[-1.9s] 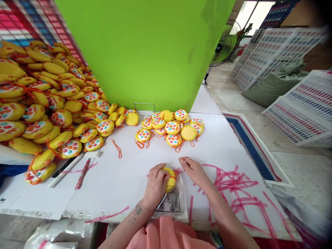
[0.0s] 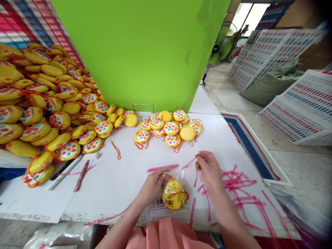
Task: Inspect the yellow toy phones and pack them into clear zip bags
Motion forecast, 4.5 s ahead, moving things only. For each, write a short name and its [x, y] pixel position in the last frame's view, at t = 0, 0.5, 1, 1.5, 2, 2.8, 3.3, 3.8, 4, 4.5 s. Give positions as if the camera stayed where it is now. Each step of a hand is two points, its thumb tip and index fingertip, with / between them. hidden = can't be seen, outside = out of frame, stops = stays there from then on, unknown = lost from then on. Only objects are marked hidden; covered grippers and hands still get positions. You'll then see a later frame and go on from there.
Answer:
yellow toy phone: [174, 194] [173, 191] [173, 191] [175, 188] [174, 188] [253, 151] hidden hidden hidden hidden
yellow toy phone: [173, 140] [173, 140] [173, 140] [173, 140] [173, 140] [173, 140] [172, 141] [189, 150] [192, 159] [176, 161]
clear plastic bag: [173, 190] [172, 187] [171, 188] [172, 188] [172, 187] [253, 151] hidden hidden hidden hidden
pink adhesive backing strip: [189, 163] [228, 158] hidden hidden hidden hidden hidden hidden hidden hidden
left hand: [167, 174]/[170, 172] [167, 174]/[168, 171] [165, 174]/[168, 172] [162, 176]/[165, 176] [156, 168]/[151, 181] [167, 178]/[167, 173] [169, 178]/[169, 178] [170, 178]/[169, 168] [170, 178]/[168, 164] [169, 178]/[171, 171]
right hand: [197, 158]/[201, 154] [226, 152]/[233, 149] [182, 169]/[182, 156] [189, 170]/[186, 165] [184, 168]/[182, 174] [191, 153]/[188, 147] [168, 154]/[166, 143] [191, 157]/[192, 147] [194, 164]/[194, 155] [179, 168]/[178, 158]

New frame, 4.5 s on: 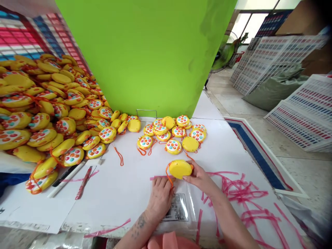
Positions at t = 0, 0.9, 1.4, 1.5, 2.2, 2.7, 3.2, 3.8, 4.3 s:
yellow toy phone: [181, 169] [187, 165] [182, 167] [182, 168] [179, 177] [175, 192] [175, 194] [173, 221] [178, 218]
clear plastic bag: [175, 202] [174, 202] [175, 202] [174, 203] [174, 205] [175, 208] [175, 207] [174, 214] [176, 212]
left hand: [173, 187]/[176, 180] [171, 186]/[175, 184] [174, 187]/[177, 186] [174, 187]/[177, 187] [176, 189]/[177, 190] [172, 187]/[176, 185] [174, 189]/[176, 190] [164, 191]/[161, 177] [169, 192]/[172, 186]
right hand: [184, 176]/[183, 165] [192, 159]/[188, 155] [185, 160]/[182, 157] [185, 161]/[182, 157] [183, 170]/[179, 164] [184, 175]/[181, 170] [189, 184]/[185, 171] [192, 190]/[191, 175] [182, 193]/[176, 180]

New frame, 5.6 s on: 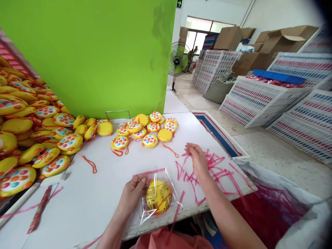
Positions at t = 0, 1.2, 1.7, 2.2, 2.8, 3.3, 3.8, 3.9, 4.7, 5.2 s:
yellow toy phone: [158, 196] [158, 196] [158, 198] [161, 196] [160, 195] [187, 145] hidden hidden hidden hidden
yellow toy phone: [150, 140] [150, 140] [150, 140] [150, 140] [150, 140] [150, 140] [148, 141] [148, 142] [177, 158] [163, 164]
clear plastic bag: [158, 196] [156, 196] [156, 194] [160, 195] [158, 194] [189, 145] hidden hidden hidden hidden
pink adhesive backing strip: [186, 155] [239, 215] [198, 204] [208, 203] [203, 202] [220, 182] [188, 177] [181, 179] [225, 226] [215, 230]
left hand: [148, 178]/[149, 180] [147, 180]/[149, 179] [146, 180]/[148, 179] [145, 181]/[149, 176] [139, 181]/[140, 188] [143, 178]/[148, 185] [151, 185]/[154, 180] [152, 184]/[154, 179] [156, 183]/[158, 182] [156, 183]/[158, 175]
right hand: [191, 148]/[187, 144] [214, 157]/[214, 144] [167, 173]/[163, 167] [175, 175]/[172, 168] [175, 169]/[170, 171] [200, 147]/[200, 146] [149, 143]/[148, 133] [143, 148]/[144, 136] [177, 163]/[175, 151] [167, 169]/[167, 156]

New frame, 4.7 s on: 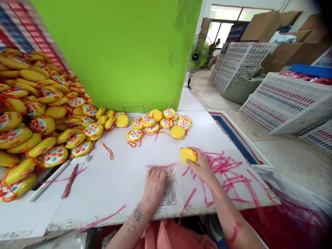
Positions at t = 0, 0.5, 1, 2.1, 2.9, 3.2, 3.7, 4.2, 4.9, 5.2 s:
yellow toy phone: [188, 156] [175, 159] [165, 163] [165, 164] [163, 164] [161, 159] [166, 163] stops
clear plastic bag: [166, 188] [165, 188] [166, 189] [166, 190] [157, 195] stops
red craft knife: [71, 181] [71, 181] [71, 181] [71, 181] [71, 174] [166, 162] [178, 154] [178, 161] stops
pink adhesive backing strip: [236, 230] [226, 231] [211, 221] hidden hidden hidden hidden hidden hidden hidden
left hand: [165, 177]/[167, 175] [165, 177]/[168, 169] [164, 174]/[166, 173] [168, 177]/[168, 176] [72, 183]/[70, 177] [158, 175]/[160, 168] [172, 173]/[159, 153] [173, 174]/[161, 154] stops
right hand: [189, 160]/[188, 148] [178, 164]/[179, 152] [168, 160]/[167, 154] [168, 158]/[167, 156] [169, 161]/[165, 157] [164, 165]/[157, 160] [174, 153]/[170, 150] [172, 160]/[168, 160] stops

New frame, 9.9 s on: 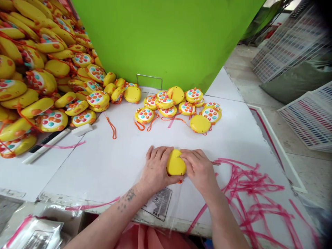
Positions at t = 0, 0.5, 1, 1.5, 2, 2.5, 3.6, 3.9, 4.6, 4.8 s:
yellow toy phone: [176, 163] [177, 164] [176, 162] [177, 163] [177, 159] [171, 161] [165, 183] [167, 185] [174, 215] [175, 211]
clear plastic bag: [160, 199] [160, 199] [160, 199] [160, 199] [156, 196] [163, 193] [163, 198] [164, 201] [175, 205] [177, 200]
red craft knife: [198, 160] [199, 162] [210, 157] [208, 153] [210, 155] stops
left hand: [183, 179]/[175, 150] [184, 180]/[175, 150] [183, 178]/[172, 149] [184, 180]/[172, 149] [167, 175]/[164, 168] [170, 178]/[168, 174] [158, 167]/[162, 164] [162, 181]/[168, 176] [173, 186]/[169, 180] [160, 178]/[156, 159]
right hand: [187, 158]/[180, 159] [186, 160]/[180, 161] [179, 175]/[175, 156] [190, 155]/[187, 143] [178, 158]/[181, 143] [177, 156]/[174, 145] [182, 170]/[177, 157] [184, 172]/[180, 159] [199, 178]/[195, 165] [207, 181]/[204, 167]

